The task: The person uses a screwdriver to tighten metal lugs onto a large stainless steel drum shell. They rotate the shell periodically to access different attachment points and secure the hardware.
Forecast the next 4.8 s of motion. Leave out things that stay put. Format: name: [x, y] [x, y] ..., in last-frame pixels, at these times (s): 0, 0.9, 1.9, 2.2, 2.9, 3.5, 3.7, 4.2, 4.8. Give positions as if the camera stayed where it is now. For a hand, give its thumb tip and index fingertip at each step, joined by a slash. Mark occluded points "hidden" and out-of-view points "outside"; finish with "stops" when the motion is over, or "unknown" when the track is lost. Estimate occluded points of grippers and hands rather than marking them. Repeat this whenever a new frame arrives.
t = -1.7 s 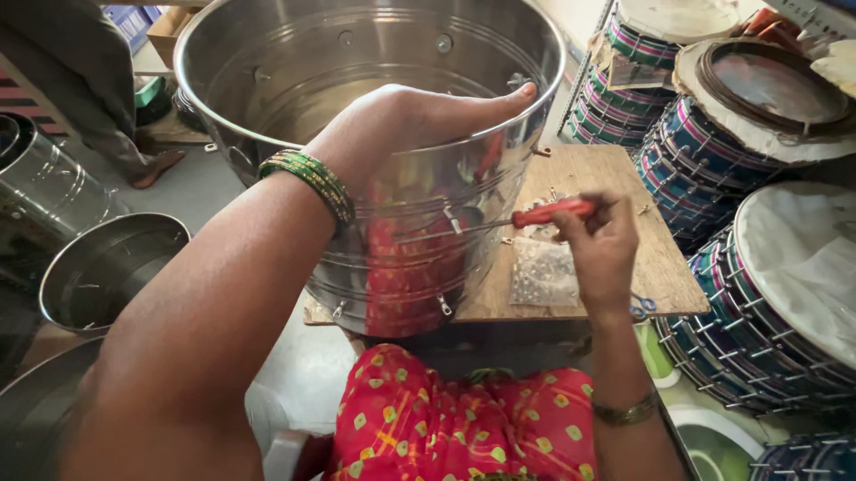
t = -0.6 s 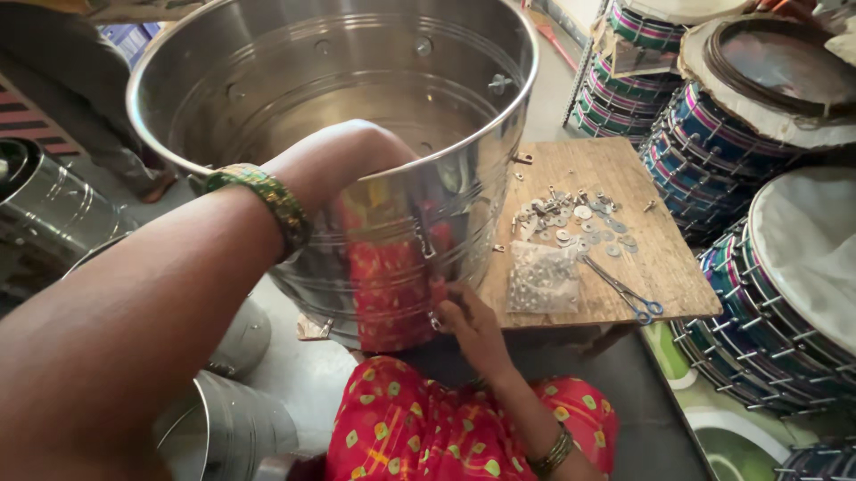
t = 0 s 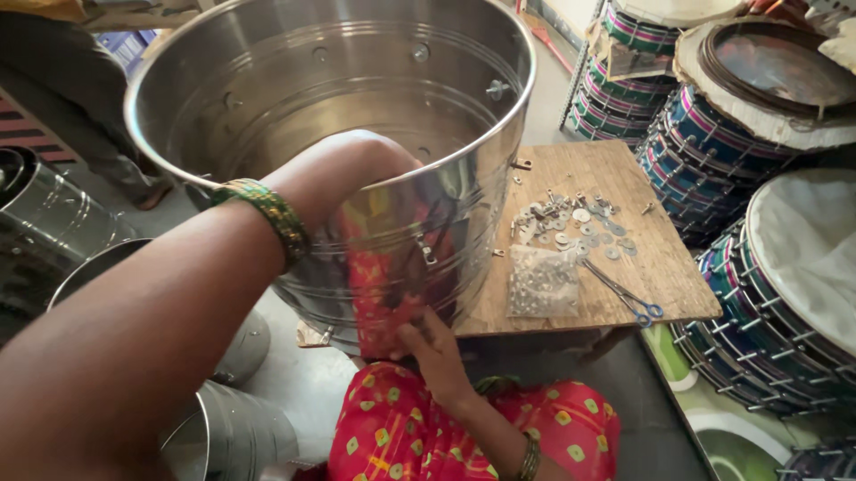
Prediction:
red-handled screwdriver: [412, 305] [375, 291] [472, 217] [472, 251] [387, 306] [364, 268] [363, 263] [472, 206] [475, 228]
left hand: [420, 223]/[422, 227] [406, 219]/[406, 216] [423, 224]/[415, 228] [422, 225]/[414, 228] [410, 221]/[405, 222] [405, 214]/[404, 206] [407, 215]/[407, 201] [433, 215]/[429, 214] [424, 214]/[421, 214]
right hand: [404, 330]/[397, 322] [337, 332]/[323, 306] [497, 179]/[523, 145] [506, 241]/[507, 235] [371, 343]/[387, 302] [363, 289]/[366, 255] [354, 273]/[358, 250] [449, 211]/[515, 162] [489, 231]/[508, 207]

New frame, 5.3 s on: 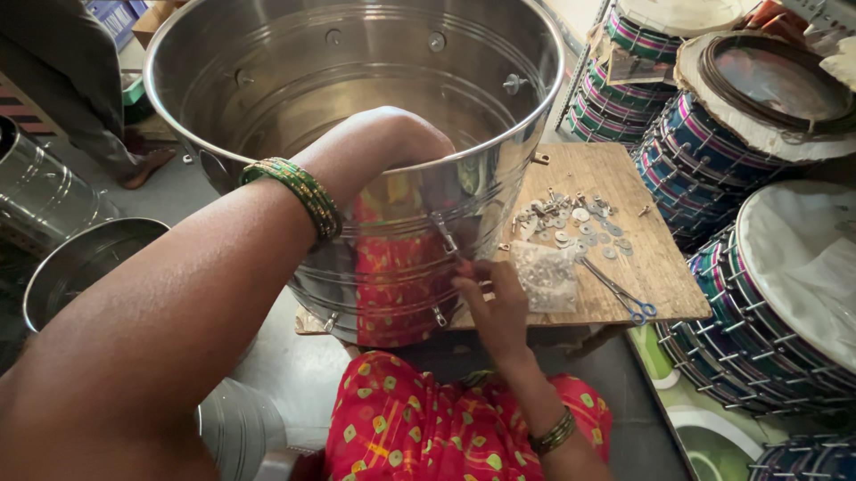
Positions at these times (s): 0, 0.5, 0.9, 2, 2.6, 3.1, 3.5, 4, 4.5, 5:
large stainless steel drum shell: [365, 163] [368, 163] [363, 158] [343, 170] [332, 171] [330, 171] [330, 174] [344, 172] stops
red-handled screwdriver: [461, 266] [441, 278] [467, 321] [647, 268] [519, 240] [453, 192] [525, 200] [449, 292] [345, 281] [454, 208]
left hand: [447, 204]/[441, 204] [454, 195]/[433, 204] [513, 103]/[476, 131] [394, 143]/[361, 171] [390, 142]/[353, 170] [394, 145]/[354, 174] [388, 156]/[348, 177] [397, 329]/[388, 303] [326, 297]/[313, 265] [405, 292]/[392, 243]
right hand: [456, 280]/[471, 267] [421, 301]/[440, 293] [451, 338]/[467, 332] [684, 290]/[697, 277] [561, 249]/[535, 235] [483, 186]/[470, 160] [553, 201]/[549, 167] [449, 306]/[450, 295] [351, 297]/[332, 262] [467, 177]/[484, 126]

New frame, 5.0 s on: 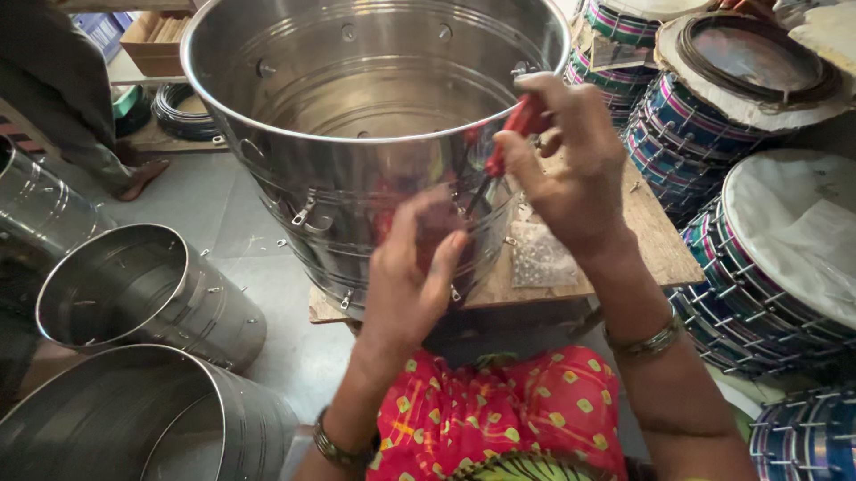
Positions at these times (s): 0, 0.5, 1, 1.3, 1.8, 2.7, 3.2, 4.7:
large stainless steel drum shell: [383, 144] [383, 144] [383, 144] [400, 141] [379, 147] [391, 144] [383, 140] [386, 147]
red-handled screwdriver: [496, 163] [515, 231] [453, 270] [458, 281] [388, 272] [362, 183] hidden [502, 157]
left hand: [453, 242]/[439, 200] [518, 280]/[503, 251] [462, 296]/[462, 282] [464, 295]/[470, 287] [370, 293]/[369, 285] [357, 177]/[307, 119] [337, 125]/[338, 144] [351, 126]/[345, 149]
right hand: [505, 136]/[524, 87] [551, 237]/[550, 234] [476, 297]/[467, 281] [428, 203]/[429, 165] [394, 161]/[424, 137] [344, 185]/[323, 101] [370, 196]/[379, 183] [503, 59]/[532, 58]

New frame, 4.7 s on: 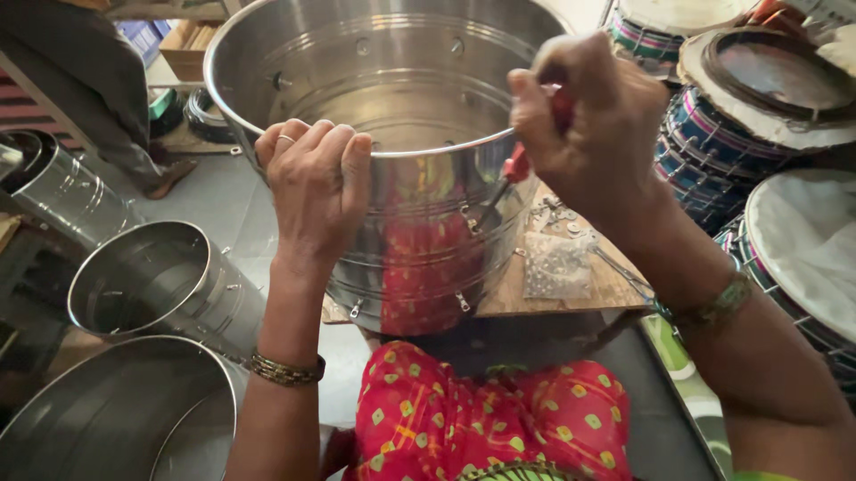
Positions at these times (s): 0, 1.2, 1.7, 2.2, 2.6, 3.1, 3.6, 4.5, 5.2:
red-handled screwdriver: [515, 167] [794, 59] [648, 170] [587, 181] [521, 229] [458, 260] [444, 185] [467, 249] [487, 238]
left hand: [366, 133]/[359, 155] [602, 88]/[563, 101] [469, 134]/[424, 163] [463, 132]/[418, 164] [415, 181]/[408, 171] [449, 290]/[451, 272] [434, 227]/[422, 193] [432, 281]/[424, 256] [476, 304]/[475, 292]
right hand: [518, 70]/[547, 70] outside [797, 46]/[760, 74] [702, 80]/[699, 82] [582, 198]/[566, 212] [459, 279]/[462, 265] [438, 235]/[431, 202] [450, 276]/[459, 270] [515, 236]/[522, 226]

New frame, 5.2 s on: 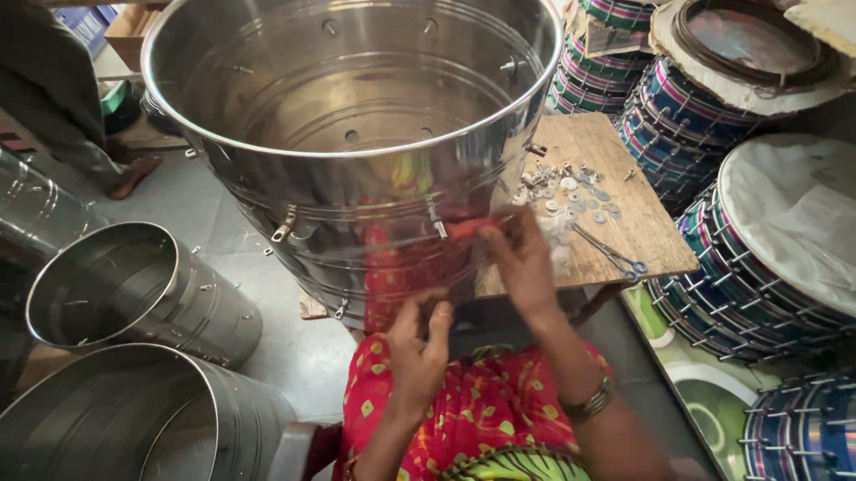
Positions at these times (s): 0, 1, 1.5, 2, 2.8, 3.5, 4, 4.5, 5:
large stainless steel drum shell: [365, 152] [365, 152] [365, 152] [365, 152] [365, 139] [365, 141] [363, 136] stops
red-handled screwdriver: [452, 232] [470, 180] [517, 174] [600, 177] [540, 225] stops
left hand: [445, 302]/[444, 289] [444, 217]/[454, 185] [417, 262]/[416, 241] [383, 61]/[382, 45] [426, 222]/[458, 226] [427, 225]/[453, 226] [416, 222]/[443, 222] [415, 225]/[436, 230] [425, 223]/[442, 227]
right hand: [483, 229]/[490, 217] [465, 196]/[481, 150] [564, 130]/[593, 109] [614, 178]/[624, 177] [455, 270]/[471, 262] [445, 229]/[444, 252] [438, 241]/[439, 257] [442, 237]/[448, 239] [449, 225]/[435, 251]

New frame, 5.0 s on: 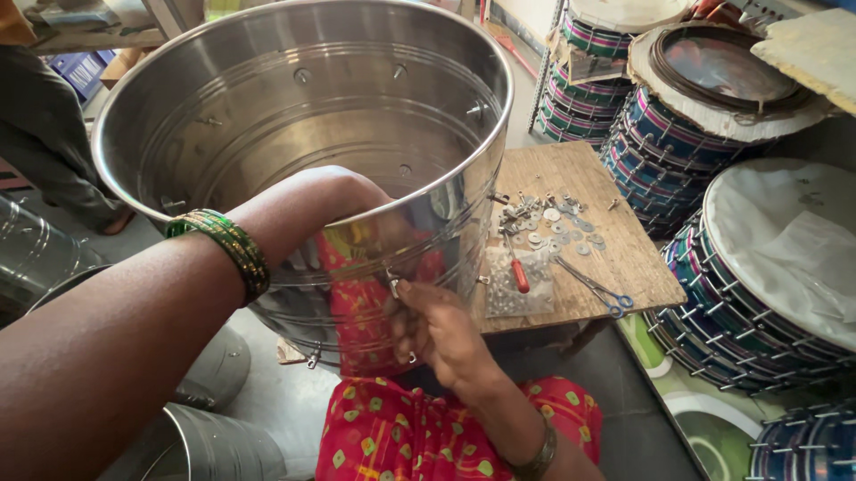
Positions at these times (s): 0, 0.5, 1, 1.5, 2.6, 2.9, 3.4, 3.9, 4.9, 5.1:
large stainless steel drum shell: [317, 188] [316, 191] [312, 194] [309, 194] [312, 192] [310, 192] [310, 192] [316, 195] [302, 205] [301, 203]
left hand: [389, 274]/[409, 275] [394, 273]/[407, 276] [397, 266]/[402, 272] [404, 271]/[407, 274] [386, 272]/[399, 276] [386, 275]/[401, 273] [379, 267]/[395, 269] [383, 242]/[382, 232] [402, 167]/[389, 167] [440, 172]/[419, 197]
right hand: [404, 282]/[391, 309] [394, 287]/[407, 302] [397, 297]/[388, 316] [381, 298]/[409, 308] [394, 296]/[401, 296] [395, 294]/[401, 294] [397, 292]/[392, 310] [416, 281]/[395, 307] [456, 243]/[462, 229] [455, 240]/[461, 231]

